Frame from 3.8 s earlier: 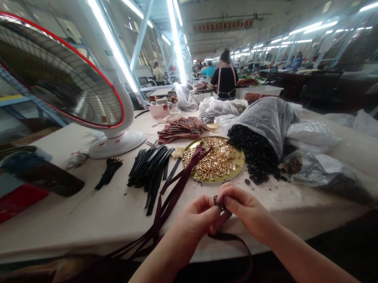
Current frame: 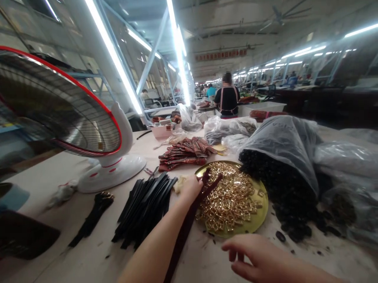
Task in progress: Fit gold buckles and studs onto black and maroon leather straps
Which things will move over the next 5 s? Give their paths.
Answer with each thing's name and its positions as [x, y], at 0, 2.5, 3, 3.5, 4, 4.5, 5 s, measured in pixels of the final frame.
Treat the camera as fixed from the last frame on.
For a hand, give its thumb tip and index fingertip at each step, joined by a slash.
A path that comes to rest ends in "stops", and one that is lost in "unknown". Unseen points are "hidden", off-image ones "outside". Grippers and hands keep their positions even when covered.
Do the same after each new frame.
small metal clasp: hidden hidden hidden [329, 221] outside outside outside
right hand: [239, 271]/[223, 256] [340, 205]/[335, 205] [328, 197]/[329, 194] [337, 223]/[322, 212] outside outside outside

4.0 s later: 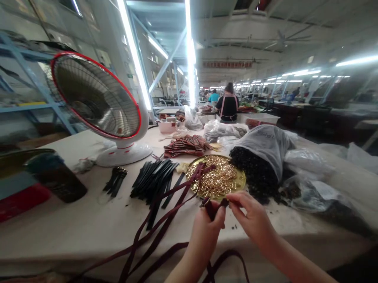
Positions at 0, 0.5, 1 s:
small metal clasp: [226, 201] [224, 204] [225, 211]
right hand: [233, 204]/[226, 199] [226, 208]/[224, 206] [231, 204]/[235, 211]

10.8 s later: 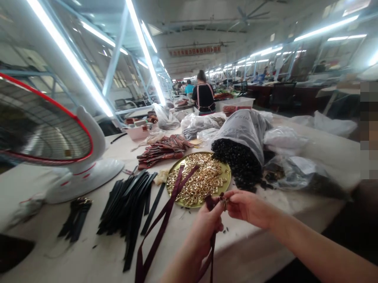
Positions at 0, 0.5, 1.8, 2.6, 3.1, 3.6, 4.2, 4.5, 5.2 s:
maroon strap with metal slider: [210, 204] [204, 220] [202, 235] [197, 236] [199, 236] [199, 233] [198, 240] [195, 237] [198, 226]
metal swivel clasp: [224, 200] [219, 218] [223, 240] [213, 234] [218, 238] [214, 238] [215, 241] [214, 244] [216, 225]
left hand: [224, 197]/[223, 199] [217, 215]/[217, 216] [220, 233]/[216, 234] [215, 236]/[211, 229] [219, 239]/[215, 235] [213, 232]/[212, 238] [216, 233]/[216, 234] [213, 228]/[210, 231] [213, 221]/[210, 226]
right hand: [230, 200]/[227, 196] [221, 214]/[224, 219] [222, 233]/[226, 239] [215, 225]/[219, 234] [218, 230]/[220, 240] [218, 240]/[219, 238] [217, 229]/[217, 233] [215, 233]/[213, 232] [243, 196]/[240, 191]

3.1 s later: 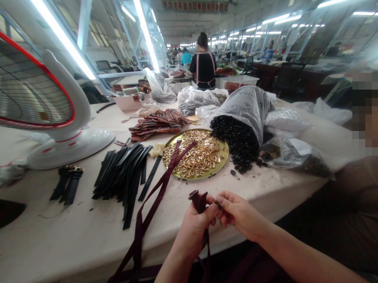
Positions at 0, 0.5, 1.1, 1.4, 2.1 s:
maroon strap with metal slider: [198, 203] [198, 200] [196, 206] [193, 204] [196, 195]
metal swivel clasp: [217, 204] [213, 205] [213, 207] [211, 209] [214, 194]
left hand: [218, 205]/[213, 203] [211, 200]/[210, 205] [214, 201]/[213, 202] [211, 197]/[207, 199] [212, 191]/[207, 195]
right hand: [218, 198]/[218, 206] [218, 206]/[217, 205] [216, 198]/[214, 201] [214, 200]/[211, 200] [243, 170]/[240, 166]

